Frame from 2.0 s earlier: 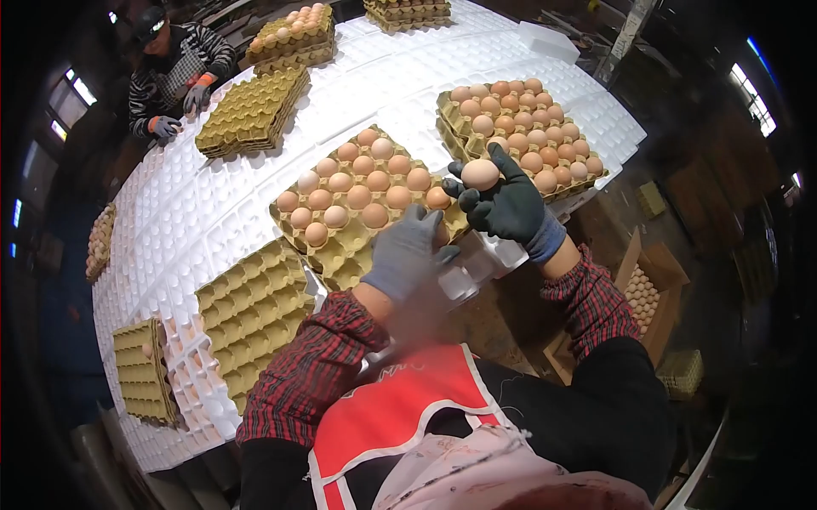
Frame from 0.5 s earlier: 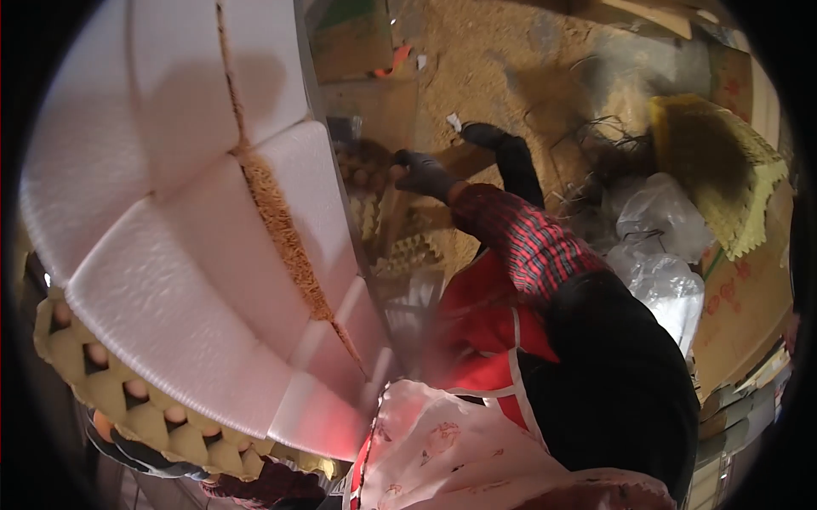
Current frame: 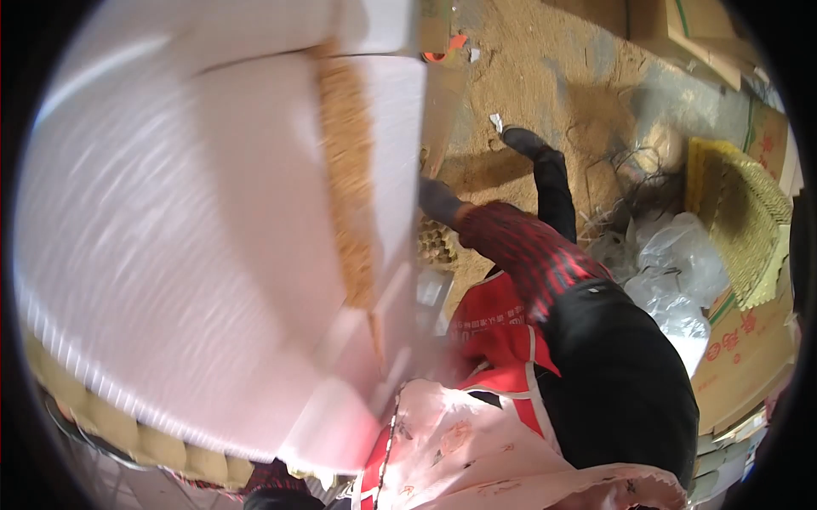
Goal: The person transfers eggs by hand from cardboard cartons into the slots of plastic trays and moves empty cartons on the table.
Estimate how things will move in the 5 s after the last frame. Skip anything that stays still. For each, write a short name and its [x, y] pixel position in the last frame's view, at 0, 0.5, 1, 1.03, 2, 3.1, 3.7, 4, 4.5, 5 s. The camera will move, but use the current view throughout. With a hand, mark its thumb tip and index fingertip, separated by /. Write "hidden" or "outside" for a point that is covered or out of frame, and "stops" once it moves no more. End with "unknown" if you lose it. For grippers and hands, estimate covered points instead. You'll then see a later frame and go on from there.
handful of brown eggs: hidden [112, 347] [152, 349] [154, 342] [240, 394] [281, 364] hidden hidden hidden hidden
handful of brown eggs: hidden hidden [66, 284] [56, 292] [123, 211] [267, 375] hidden hidden hidden hidden
handful of brown eggs: hidden hidden hidden hidden hidden hidden hidden [148, 329] [159, 305] [143, 268]
handful of brown eggs: hidden hidden hidden hidden hidden hidden hidden hidden [117, 294] [84, 293]
left hand: [84, 314]/[72, 290] [100, 355]/[90, 322] [159, 351]/[152, 341] [163, 342]/[156, 332] [234, 401]/[238, 385] [268, 361]/[266, 357] [276, 354]/[268, 356] [219, 345]/[216, 338] [175, 280]/[164, 281] [151, 256]/[150, 246]
right hand: [412, 195]/[403, 177] [324, 137]/[305, 39] [69, 298]/[64, 276] [70, 309]/[63, 291] [111, 200]/[110, 213] [271, 373]/[270, 372] [265, 408]/[261, 391] [164, 365]/[147, 337] [119, 287]/[111, 279] [89, 299]/[87, 282]

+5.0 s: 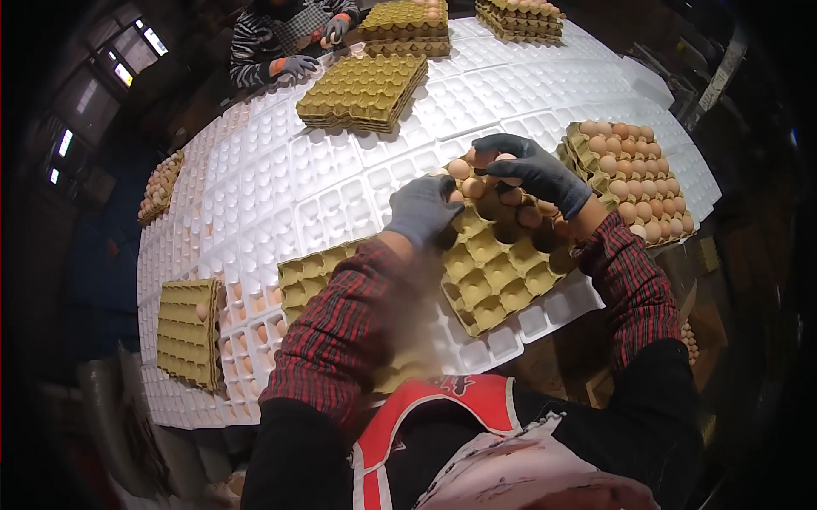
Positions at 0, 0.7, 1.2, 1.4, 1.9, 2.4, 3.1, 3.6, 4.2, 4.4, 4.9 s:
handful of brown eggs: [449, 191] [359, 185] [220, 232] [222, 235] [229, 227] hidden hidden hidden hidden hidden hidden
handful of brown eggs: [495, 166] [466, 160] [244, 223] [242, 223] [221, 224] hidden hidden hidden hidden hidden hidden
handful of brown eggs: hidden hidden hidden hidden hidden [485, 169] [483, 200] [463, 174] [445, 167] [397, 191] [233, 244]
handful of brown eggs: hidden hidden hidden hidden hidden [550, 214] [559, 223] [542, 202] [512, 169] [508, 161] [311, 215]
left hand: [463, 207]/[446, 185] [350, 169]/[365, 185] [228, 236]/[217, 224] [228, 234]/[226, 223] [229, 256]/[224, 239] [325, 237]/[327, 223] [496, 180]/[498, 185] [490, 166]/[481, 148] [458, 186]/[455, 134] [407, 209]/[396, 160] [241, 247]/[225, 238]
right hand: [491, 170]/[476, 145] [471, 155]/[458, 142] [251, 225]/[240, 217] [245, 215]/[236, 215] [227, 230]/[230, 216] [558, 230]/[563, 206] [547, 231]/[560, 215] [550, 212]/[541, 201] [527, 179]/[521, 174] [519, 161]/[508, 152] [308, 185]/[303, 207]

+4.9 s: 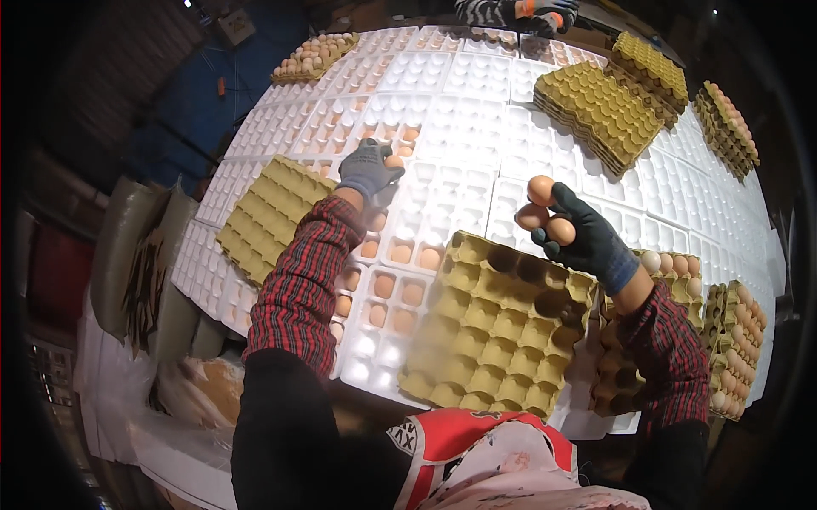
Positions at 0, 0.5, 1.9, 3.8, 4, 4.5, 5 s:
yellow-green cardboard egg carton: [498, 329] [498, 329] [498, 329] [498, 329] [498, 329] [498, 329] [550, 329]
handful of brown eggs: [389, 161] [392, 181] hidden hidden hidden hidden hidden
handful of brown eggs: [544, 213] [444, 184] hidden hidden hidden hidden hidden
handful of brown eggs: [657, 263] [657, 263] [657, 259] [416, 147] [426, 144] hidden hidden
handful of brown eggs: [687, 265] [687, 265] [685, 269] [476, 155] [476, 152] hidden hidden
left hand: [404, 172]/[388, 150] [411, 171]/[410, 157] [638, 265]/[632, 246] [438, 126]/[441, 119] [444, 119]/[445, 111] [478, 148]/[477, 141] [490, 138]/[479, 123]
right hand: [561, 183]/[533, 195] [438, 184]/[440, 178] [686, 277]/[691, 280] [479, 151]/[468, 139] [454, 136]/[457, 113] [579, 348]/[606, 315] [602, 339]/[631, 299]

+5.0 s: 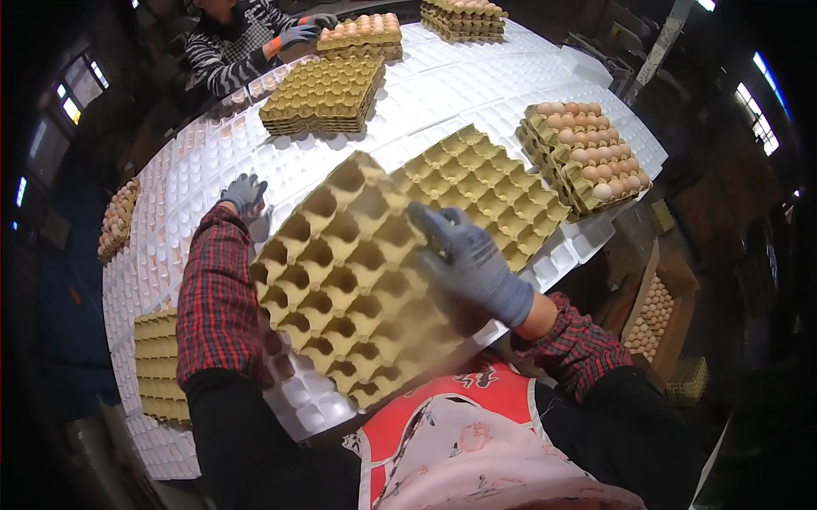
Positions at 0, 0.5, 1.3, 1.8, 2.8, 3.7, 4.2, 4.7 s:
yellow-green cardboard egg carton: [368, 280] [468, 211] [525, 67] [627, 130] stops
yellow-green cardboard egg carton: [483, 198] [479, 213] [535, 72] [629, 133] [640, 137] hidden hidden hidden
handful of brown eggs: hidden hidden [523, 244] [523, 244] [456, 265] [311, 420] [275, 447] [276, 416]
handful of brown eggs: hidden hidden hidden [518, 235] [483, 233] [439, 247] [337, 400] [327, 400]
left hand: [266, 183]/[254, 178] [461, 247]/[428, 243] [469, 234]/[429, 202] [483, 297]/[468, 271] [461, 277]/[445, 248] [327, 405]/[309, 406] [293, 430]/[274, 421] [279, 391]/[263, 383]
right hand: [425, 251]/[419, 204] [514, 167]/[504, 143] [584, 87]/[577, 70] [646, 145]/[645, 144] [488, 238]/[485, 230] [449, 227]/[424, 238] [361, 394]/[332, 388] [335, 373]/[318, 365]

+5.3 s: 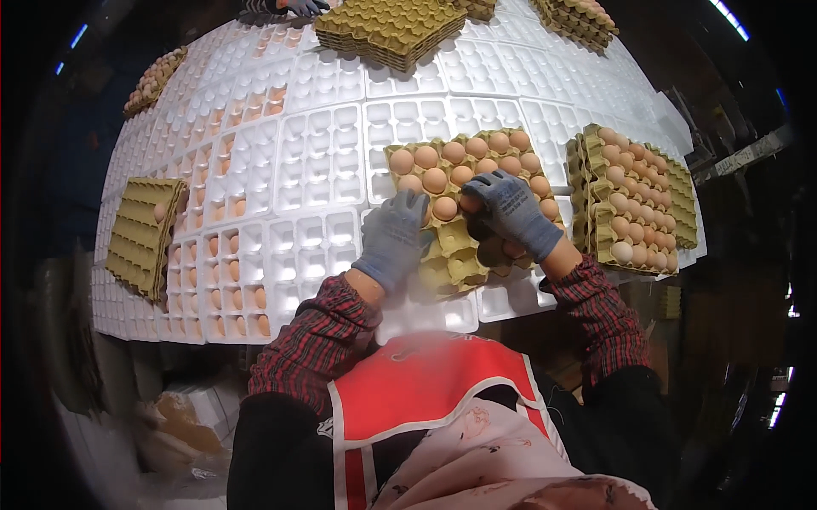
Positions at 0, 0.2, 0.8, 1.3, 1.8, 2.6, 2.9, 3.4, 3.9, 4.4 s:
yellow-green cardboard egg carton: [475, 208] [475, 208] [475, 208] [475, 208] [475, 208] [475, 208] [466, 205] [446, 201] stops
handful of brown eggs: [415, 198] [413, 199] [388, 187] [317, 221] [253, 274] [277, 254] hidden hidden hidden hidden
handful of brown eggs: [472, 200] [494, 176] [452, 148] [427, 158] [289, 259] [292, 246] stops
handful of brown eggs: hidden hidden hidden hidden hidden hidden hidden [475, 239] [458, 239] [471, 224]
handful of brown eggs: hidden hidden hidden hidden hidden hidden hidden hidden [544, 231] [545, 207]
left hand: [433, 231]/[424, 197] [424, 213]/[409, 186] [405, 188]/[402, 163] [333, 229]/[321, 195] [266, 276]/[251, 256] [292, 180]/[279, 152] [426, 234]/[398, 187] [362, 206]/[355, 170] [470, 264]/[468, 231] [486, 243]/[485, 207]
right hand: [475, 207]/[468, 188] [492, 179]/[489, 163] [453, 150]/[444, 129] [438, 134]/[408, 141] [300, 270]/[281, 248] [439, 254]/[440, 221] [536, 185]/[550, 177] [520, 199]/[518, 191] [544, 232]/[544, 219] [544, 209]/[537, 184]

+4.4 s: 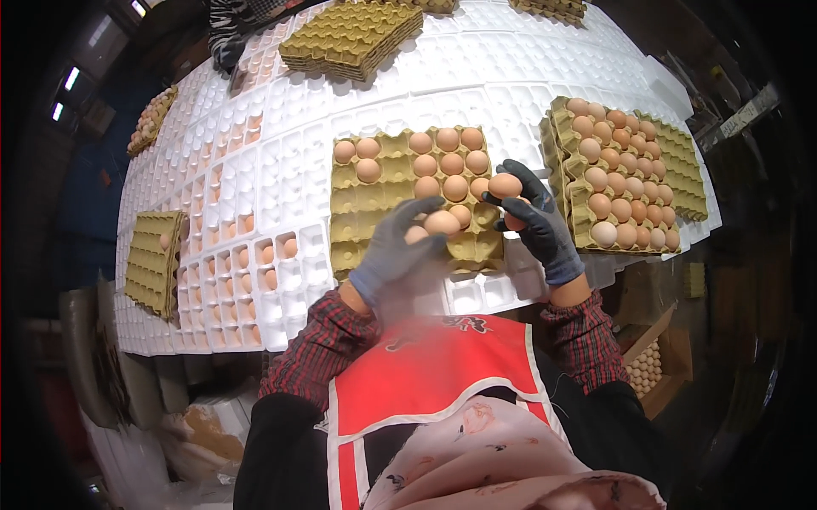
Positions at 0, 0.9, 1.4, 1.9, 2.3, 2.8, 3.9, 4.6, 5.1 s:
handful of brown eggs: [434, 226] [233, 213] [226, 221] hidden hidden hidden hidden hidden hidden
handful of brown eggs: [508, 198] [283, 185] [233, 189] hidden hidden hidden hidden hidden hidden
handful of brown eggs: [360, 157] [360, 157] [360, 157] [360, 157] [366, 159] [366, 150] [270, 155] [259, 164] hidden
handful of brown eggs: hidden hidden hidden [382, 168] [426, 185] [421, 159] [347, 137] [305, 149] [299, 151]
left hand: [444, 243]/[443, 207] [229, 218]/[231, 209] [228, 217]/[227, 201] [242, 161]/[231, 148] [377, 192]/[371, 161] [381, 159]/[378, 151] [257, 146]/[275, 140] [262, 155]/[265, 144] [318, 159]/[314, 142]
right hand: [504, 200]/[499, 174] [280, 167]/[274, 180] [231, 196]/[221, 180] [308, 274]/[304, 253] [443, 203]/[433, 183] [453, 149]/[451, 151] [355, 107]/[334, 124] [313, 160]/[316, 140] [493, 181]/[497, 158]

